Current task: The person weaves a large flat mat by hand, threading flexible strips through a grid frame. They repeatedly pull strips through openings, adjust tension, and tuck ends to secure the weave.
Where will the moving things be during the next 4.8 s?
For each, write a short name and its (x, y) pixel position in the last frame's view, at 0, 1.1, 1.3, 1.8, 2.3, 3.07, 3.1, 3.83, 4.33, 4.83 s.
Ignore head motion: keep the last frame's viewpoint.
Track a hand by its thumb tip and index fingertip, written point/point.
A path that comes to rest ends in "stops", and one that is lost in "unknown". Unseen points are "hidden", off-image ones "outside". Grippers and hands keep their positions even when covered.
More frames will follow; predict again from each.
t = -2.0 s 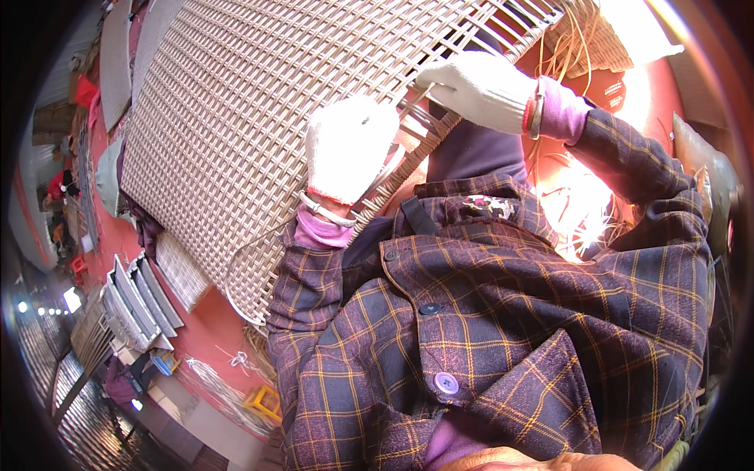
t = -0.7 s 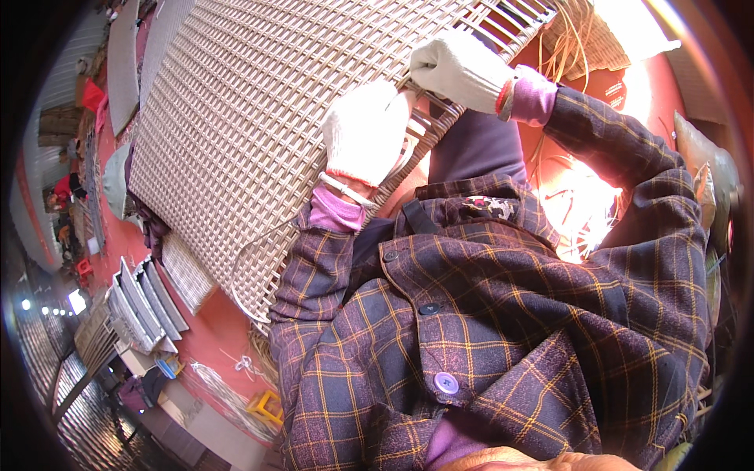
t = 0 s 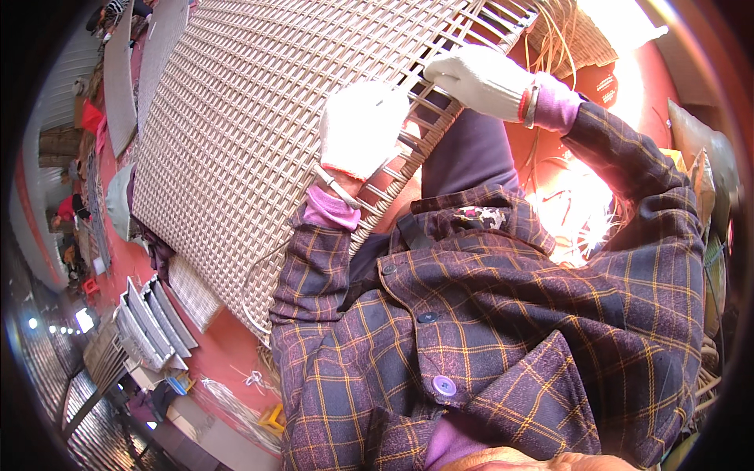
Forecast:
beige flat weaving strip: (412, 80) (409, 74) (407, 82) (435, 23) (427, 53) (453, 18) (454, 11) (449, 30) (456, 29) (459, 4)
left hand: (402, 119)/(399, 103) (408, 101)/(407, 90) (415, 97)/(416, 88) (427, 50)/(429, 50) (415, 78)/(406, 76) (432, 31)/(440, 19) (439, 29)/(446, 20) (442, 37)/(439, 25) (461, 34)/(456, 24) (440, 17)/(433, 12)
right hand: (437, 77)/(432, 79) (424, 70)/(431, 84) (423, 62)/(430, 73) (448, 5)/(441, 10) (448, 55)/(459, 62) outside outside (473, 44)/(478, 51) (470, 46)/(477, 52) outside/(490, 7)

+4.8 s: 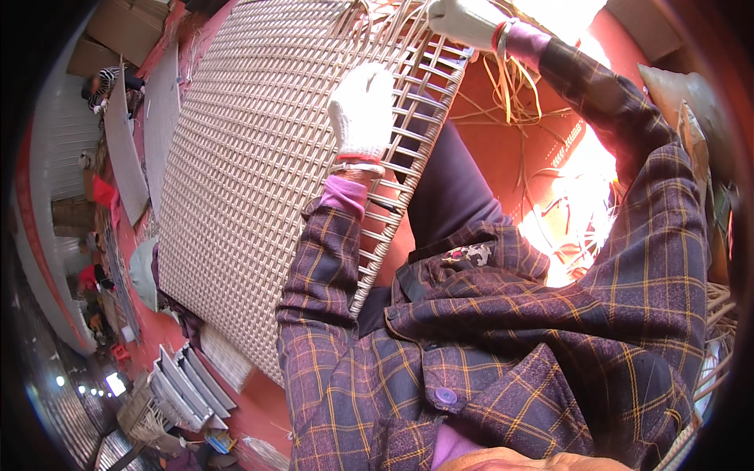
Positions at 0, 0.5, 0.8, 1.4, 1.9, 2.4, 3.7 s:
beige flat weaving strip: (401, 57) (412, 58) (413, 58) (413, 51) (412, 51) (409, 49) (352, 216)
left hand: (389, 74)/(384, 70) (405, 63)/(408, 71) (415, 76)/(400, 76) (419, 81)/(414, 78) (418, 72)/(412, 74) (417, 66)/(413, 68) (399, 261)/(402, 252)
right hand: (424, 42)/(429, 50) (437, 58)/(434, 68) (435, 58)/(416, 56) (436, 55)/(431, 60) (430, 55)/(432, 56) (427, 43)/(427, 43) (418, 33)/(427, 34)

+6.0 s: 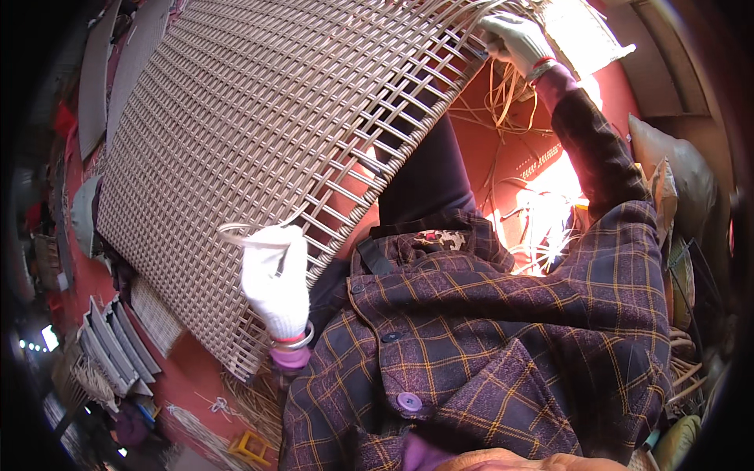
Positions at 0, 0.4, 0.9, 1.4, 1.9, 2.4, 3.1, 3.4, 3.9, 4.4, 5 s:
beige flat weaving strip: (309, 203) (304, 207) (303, 205) (357, 159) hidden hidden hidden hidden hidden hidden hidden
left hand: (299, 236)/(286, 226) (264, 261)/(276, 253) (260, 252)/(272, 250) (278, 247)/(275, 246) (320, 222)/(310, 224) (327, 214)/(318, 215) (317, 206)/(315, 204) (332, 209)/(325, 205) (333, 194)/(328, 196) (304, 231)/(296, 234) (294, 245)/(292, 237)
right hand: (482, 19)/(482, 31) (464, 27)/(465, 40) (471, 5)/(470, 7) outside (509, 39)/(497, 33) (469, 7)/(463, 12) (388, 161)/(378, 148) (382, 164)/(368, 149) (433, 82)/(431, 79) (357, 171)/(345, 165) (329, 184)/(319, 183)

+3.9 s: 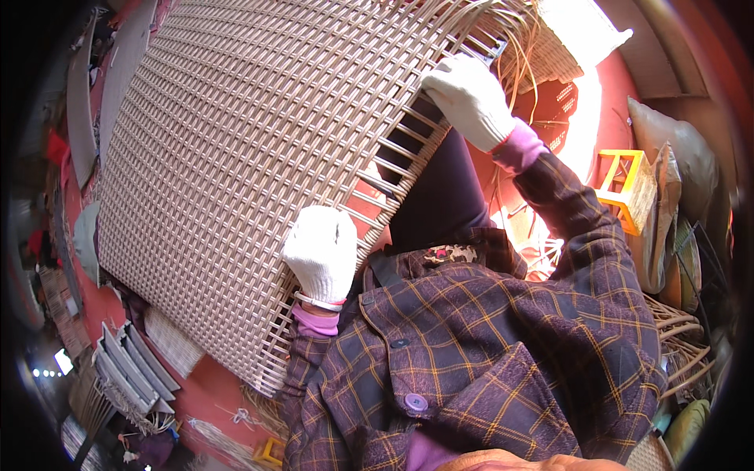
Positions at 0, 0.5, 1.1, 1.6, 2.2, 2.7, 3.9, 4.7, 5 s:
left hand: (342, 215)/(336, 217) (316, 255)/(309, 259) (307, 268)/(305, 260) (280, 308)/(276, 310) (283, 338)/(257, 339) (255, 381)/(249, 380) (266, 381)/(263, 381) (264, 391)/(257, 389) (262, 364)/(259, 352)
right hand: (432, 89)/(430, 86) (364, 192)/(352, 187) (337, 206)/(327, 207) (295, 277)/(283, 274) (315, 344)/(292, 354) (260, 346)/(248, 352) (293, 387)/(280, 397) (308, 387)/(297, 401) (313, 389)/(302, 403)

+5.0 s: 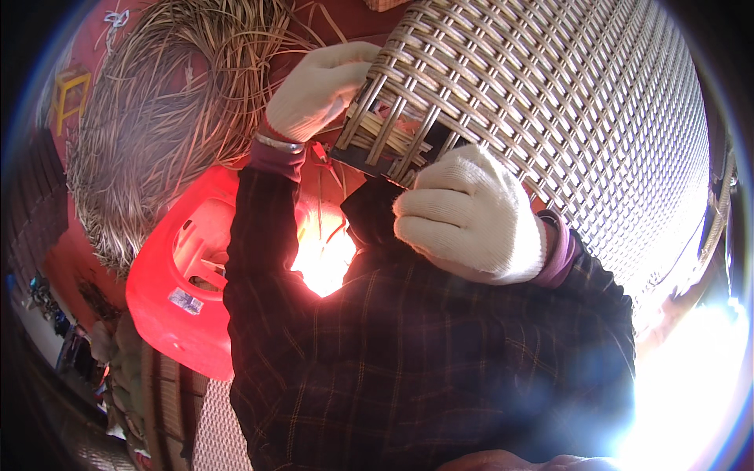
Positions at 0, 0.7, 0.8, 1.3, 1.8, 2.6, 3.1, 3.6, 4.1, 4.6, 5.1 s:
pair of long beige weaving strips: hidden hidden hidden (363, 61) (301, 12) (327, 3) (325, 4) (338, 1) (333, 5) (293, 38) (256, 28)
left hand: (376, 70)/(401, 66) (397, 107)/(416, 96) (395, 105)/(413, 94) (347, 57)/(351, 54) (138, 41)/(129, 36) (356, 104)/(365, 102) (342, 95)/(351, 92) (353, 102)/(348, 102) (353, 86)/(351, 72) (261, 58)/(260, 65) (287, 83)/(282, 76)
right hand: (417, 229)/(400, 224) (416, 221)/(404, 219) (418, 222)/(405, 218) (467, 145)/(440, 132) (323, 39)/(325, 59) (342, 32)/(342, 51) (341, 33)/(339, 52) (337, 37)/(336, 51) (338, 37)/(335, 50) (317, 55)/(311, 68) (305, 46)/(306, 57)

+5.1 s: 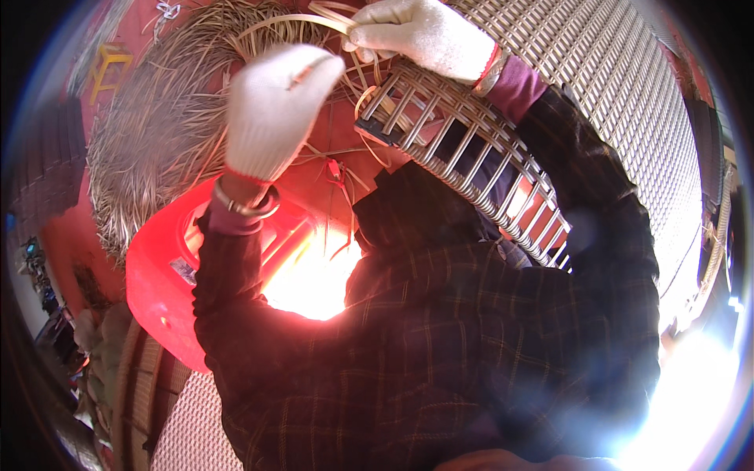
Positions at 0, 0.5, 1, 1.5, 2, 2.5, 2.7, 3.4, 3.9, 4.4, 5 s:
pair of long beige weaving strips: (318, 19) (319, 19) (319, 23) (317, 22) (317, 25) (327, 29) (336, 12) (276, 6) (628, 89) (599, 98) (541, 13)
left hand: (333, 62)/(329, 60) (373, 69)/(383, 76) (363, 74)/(376, 82) (378, 72)/(379, 75) (372, 69)/(364, 63) (368, 58)/(364, 57) (375, 56)/(375, 54) unknown
right hand: (352, 38)/(349, 50) (349, 37)/(344, 47) (353, 41)/(348, 54) (349, 38)/(349, 54) (351, 44)/(350, 57) (356, 26)/(338, 34) (372, 27)/(348, 22) (515, 76)/(484, 55) (651, 123)/(652, 58) (643, 133)/(616, 118) (699, 191)/(699, 194)

